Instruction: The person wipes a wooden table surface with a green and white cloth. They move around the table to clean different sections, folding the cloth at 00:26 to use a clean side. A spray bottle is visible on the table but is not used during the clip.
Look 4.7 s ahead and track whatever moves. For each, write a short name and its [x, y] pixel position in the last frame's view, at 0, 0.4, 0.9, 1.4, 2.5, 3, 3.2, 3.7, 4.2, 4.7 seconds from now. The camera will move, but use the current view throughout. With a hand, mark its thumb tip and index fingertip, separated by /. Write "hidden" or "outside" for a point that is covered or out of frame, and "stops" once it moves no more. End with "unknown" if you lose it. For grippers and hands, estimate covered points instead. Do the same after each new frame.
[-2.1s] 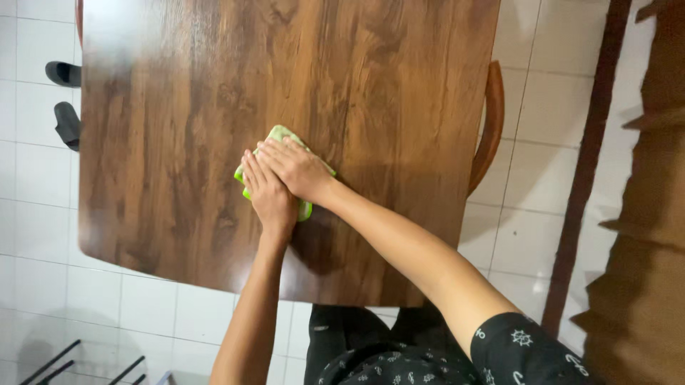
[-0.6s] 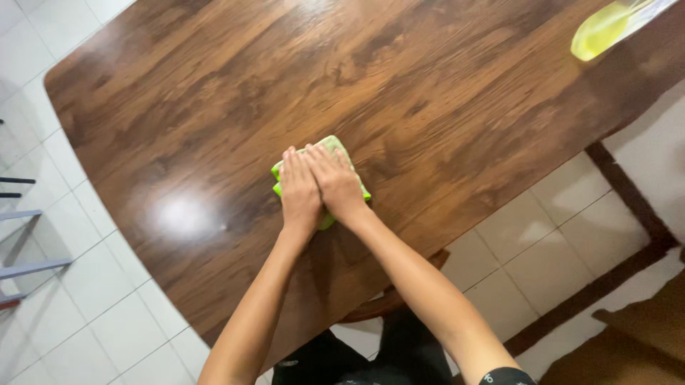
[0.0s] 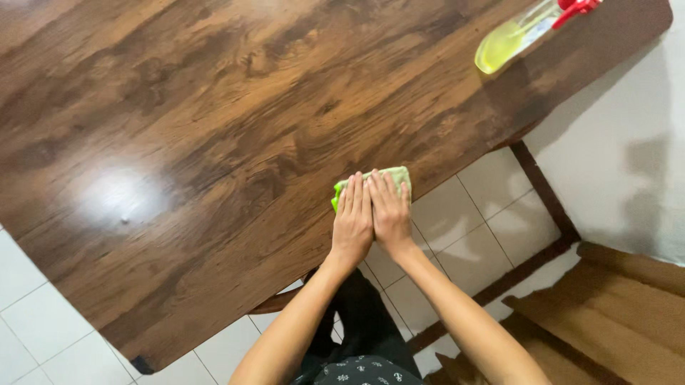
green and white cloth: [371, 197] [285, 215] [379, 16] [447, 140] [553, 13] [514, 72] [469, 60] outside outside outside
spray bottle with yellow liquid: [530, 28] [530, 28] [530, 28] [530, 28] outside outside outside outside outside outside
left hand: [368, 207]/[364, 180] [274, 223]/[253, 202] [366, 21]/outside [435, 154]/[419, 132] [549, 19]/outside [504, 84]/[486, 65] [460, 70]/[439, 52] [598, 12]/outside outside outside
right hand: [371, 199]/[371, 177] [273, 216]/[257, 197] [378, 10]/outside [441, 144]/[427, 124] [557, 11]/outside [511, 75]/[497, 57] [467, 59]/[451, 41] outside outside outside

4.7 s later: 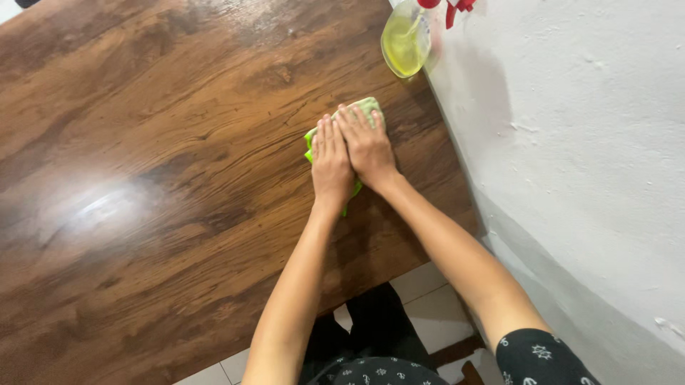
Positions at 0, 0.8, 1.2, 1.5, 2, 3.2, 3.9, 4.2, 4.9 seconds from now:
green and white cloth: [346, 144] [411, 222] [413, 137] [385, 86] [305, 117] [157, 177] [370, 172] [366, 93] [32, 213]
spray bottle with yellow liquid: [414, 27] [414, 27] [414, 27] outside outside stops
left hand: [340, 148]/[332, 121] [408, 230]/[410, 201] [412, 141]/[413, 111] [381, 88]/[379, 57] [304, 128]/[286, 103] [156, 186]/[136, 163] [367, 179]/[359, 152] [359, 96]/[360, 65] [29, 222]/[4, 204]
right hand: [344, 139]/[338, 116] [418, 222]/[418, 199] [420, 136]/[424, 111] [389, 81]/[390, 56] [308, 117]/[295, 93] [157, 178]/[139, 156] [376, 176]/[368, 150] [368, 92]/[369, 66] [29, 216]/[3, 197]

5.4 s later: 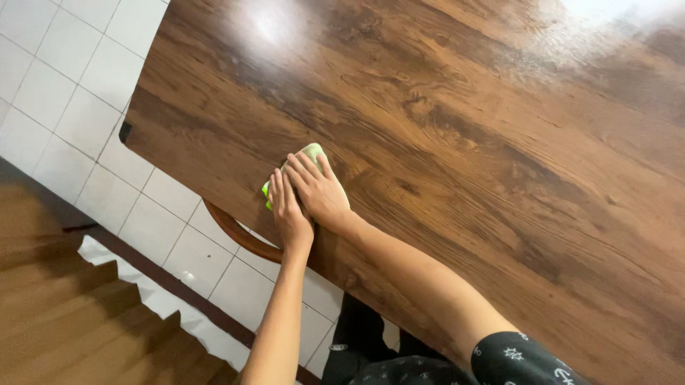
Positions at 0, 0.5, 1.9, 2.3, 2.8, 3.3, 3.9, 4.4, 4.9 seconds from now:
green and white cloth: [304, 187] [439, 209] [333, 188] [245, 89] [259, 89] [367, 226] [281, 240] [195, 127] [202, 66]
left hand: [303, 192]/[285, 169] [437, 213]/[430, 187] [329, 198]/[321, 172] [244, 102]/[232, 75] [261, 96]/[248, 72] [362, 232]/[358, 205] [279, 251]/[269, 226] [191, 136]/[188, 109] [204, 71]/[194, 45]
right hand: [297, 190]/[288, 165] [443, 215]/[439, 190] [330, 194]/[326, 168] [241, 97]/[233, 70] [259, 95]/[249, 70] [365, 230]/[364, 204] [276, 246]/[273, 222] [192, 130]/[190, 106] [203, 68]/[196, 43]

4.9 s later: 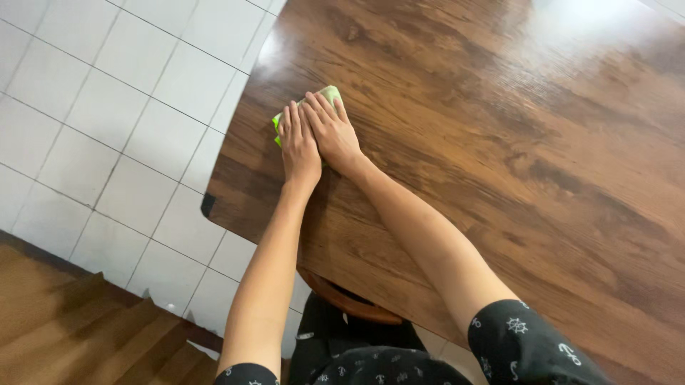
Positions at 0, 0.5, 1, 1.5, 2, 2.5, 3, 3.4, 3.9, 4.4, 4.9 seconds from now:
green and white cloth: [310, 125] [448, 169] [270, 210] [258, 116] [429, 147] [466, 298] [321, 246] [240, 177] [298, 95] [473, 207] [378, 284]
left hand: [312, 130]/[303, 104] [440, 169]/[453, 145] [266, 218]/[269, 190] [262, 129]/[254, 96] [425, 152]/[434, 124] [459, 299]/[478, 279] [312, 256]/[314, 229] [235, 185]/[225, 156] [297, 107]/[295, 76] [465, 208]/[481, 186] [365, 289]/[382, 265]
right hand: [313, 127]/[306, 103] [449, 172]/[459, 149] [270, 214]/[275, 189] [260, 121]/[257, 94] [432, 151]/[441, 126] [462, 298]/[481, 280] [318, 251]/[320, 225] [232, 177]/[228, 151] [300, 100]/[299, 73] [471, 210]/[488, 189] [375, 286]/[390, 265]

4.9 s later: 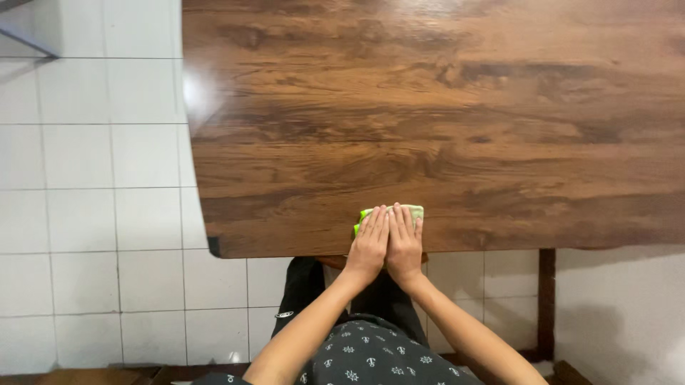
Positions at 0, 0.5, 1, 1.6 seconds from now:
green and white cloth: [389, 230] [228, 210] [284, 112] [539, 166]
left hand: [381, 239]/[383, 213] [227, 218]/[205, 200] [285, 122]/[273, 96] [533, 169]/[543, 144]
right hand: [388, 233]/[391, 210] [218, 213]/[203, 195] [287, 115]/[276, 89] [535, 166]/[547, 146]

